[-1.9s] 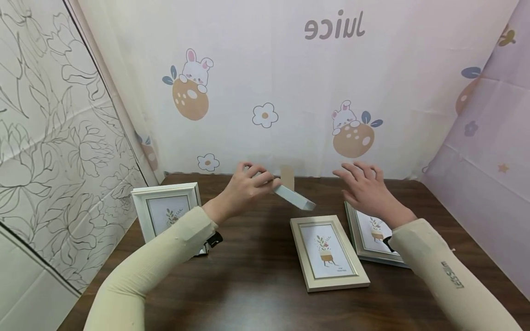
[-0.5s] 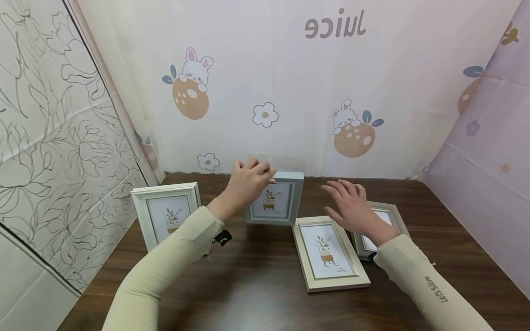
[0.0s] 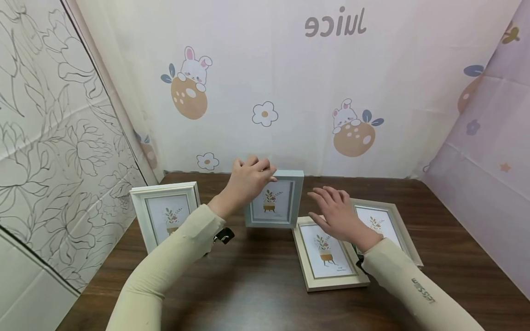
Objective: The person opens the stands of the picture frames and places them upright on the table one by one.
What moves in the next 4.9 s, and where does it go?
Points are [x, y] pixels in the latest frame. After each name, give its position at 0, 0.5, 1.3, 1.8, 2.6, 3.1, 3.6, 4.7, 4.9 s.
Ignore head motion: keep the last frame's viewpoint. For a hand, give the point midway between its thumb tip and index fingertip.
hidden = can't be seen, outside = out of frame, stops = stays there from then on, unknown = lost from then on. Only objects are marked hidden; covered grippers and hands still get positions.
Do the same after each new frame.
light blue picture frame: [272, 199] [275, 200] [272, 183] [271, 180] stops
left hand: [285, 175] [288, 176] [285, 156] [284, 155] [282, 152] [282, 154] [283, 157] [293, 190] [295, 198]
right hand: [318, 205] [310, 207] [306, 189] [303, 184] [301, 186] [301, 185] [305, 189] [317, 219] [319, 222]

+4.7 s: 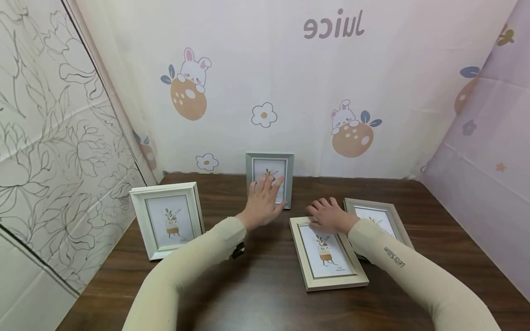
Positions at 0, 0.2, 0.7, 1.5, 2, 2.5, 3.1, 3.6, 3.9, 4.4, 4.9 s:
cream picture frame with gold trim: [326, 251] [326, 251] [326, 251] [324, 240] [325, 233] [326, 228] [326, 212] [328, 206] [328, 208] [328, 208] [323, 192]
left hand: [293, 190] [295, 198] [297, 204] [292, 194] [284, 183] [284, 183] [288, 176] [290, 178] [290, 182] [293, 192] [287, 180]
right hand: [317, 219] [318, 222] [319, 224] [319, 208] [322, 198] [327, 194] [333, 181] [333, 173] [332, 174] [333, 179] [338, 183]

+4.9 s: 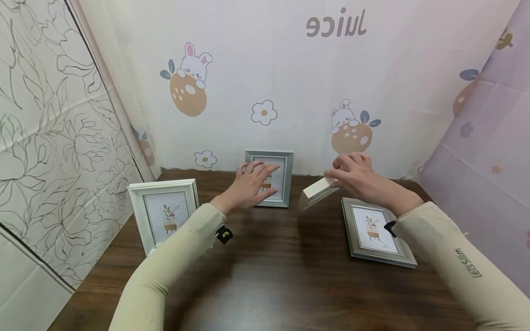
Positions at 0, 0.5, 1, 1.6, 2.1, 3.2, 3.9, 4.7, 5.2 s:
cream picture frame with gold trim: [324, 191] [324, 179] [330, 170] [328, 174] [326, 176] [325, 182] [324, 186] [324, 186] [327, 181]
left hand: [287, 178] [286, 171] [287, 162] [304, 164] [317, 168] [317, 172] [316, 170] [312, 164] [299, 153]
right hand: [338, 183] [344, 184] [351, 186] [350, 185] [349, 189] [347, 191] [347, 192] [348, 187] [353, 173]

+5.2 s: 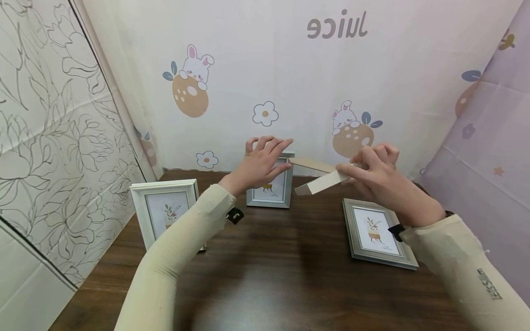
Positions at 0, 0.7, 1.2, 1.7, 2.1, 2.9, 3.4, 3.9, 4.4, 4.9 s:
cream picture frame with gold trim: [327, 181] [337, 180] [339, 189] [336, 192] [328, 196] [320, 201] [307, 206] [296, 213] [293, 215] [293, 216]
left hand: [300, 153] [289, 158] [289, 170] [299, 174] [314, 176] [311, 178] [297, 183] [285, 189] [282, 193] [281, 195]
right hand: [352, 173] [355, 161] [351, 163] [349, 164] [339, 166] [328, 170] [314, 175] [301, 182] [297, 185] [297, 187]

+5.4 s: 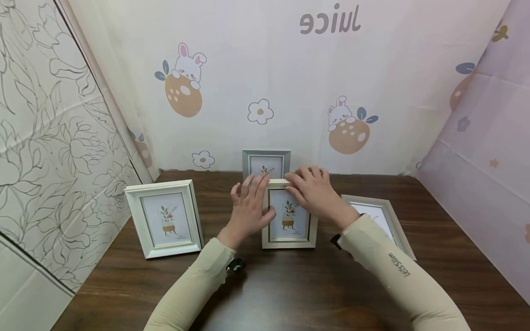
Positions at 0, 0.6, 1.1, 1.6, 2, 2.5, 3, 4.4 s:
gray-brown picture frame: [375, 229] [375, 229] [375, 229] [375, 229] [375, 229] [373, 226] [376, 223] [377, 217]
left hand: [279, 193] [295, 198] [314, 215] [331, 239] [342, 257] [344, 257] [342, 240] [333, 196]
right hand: [295, 182] [342, 165] [366, 178] [381, 194] [382, 202] [383, 201] [390, 194] [407, 186]

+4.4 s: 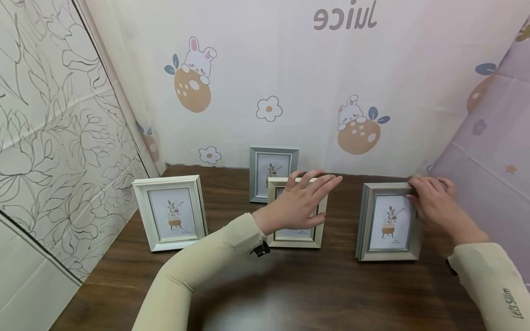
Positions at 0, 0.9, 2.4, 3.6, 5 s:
gray-brown picture frame: [391, 222] [387, 222] [401, 189] [381, 147] [353, 156]
left hand: [343, 198] [342, 192] [331, 163] [318, 138] [329, 139]
right hand: [420, 190] [415, 185] [419, 158] [411, 156] [392, 169]

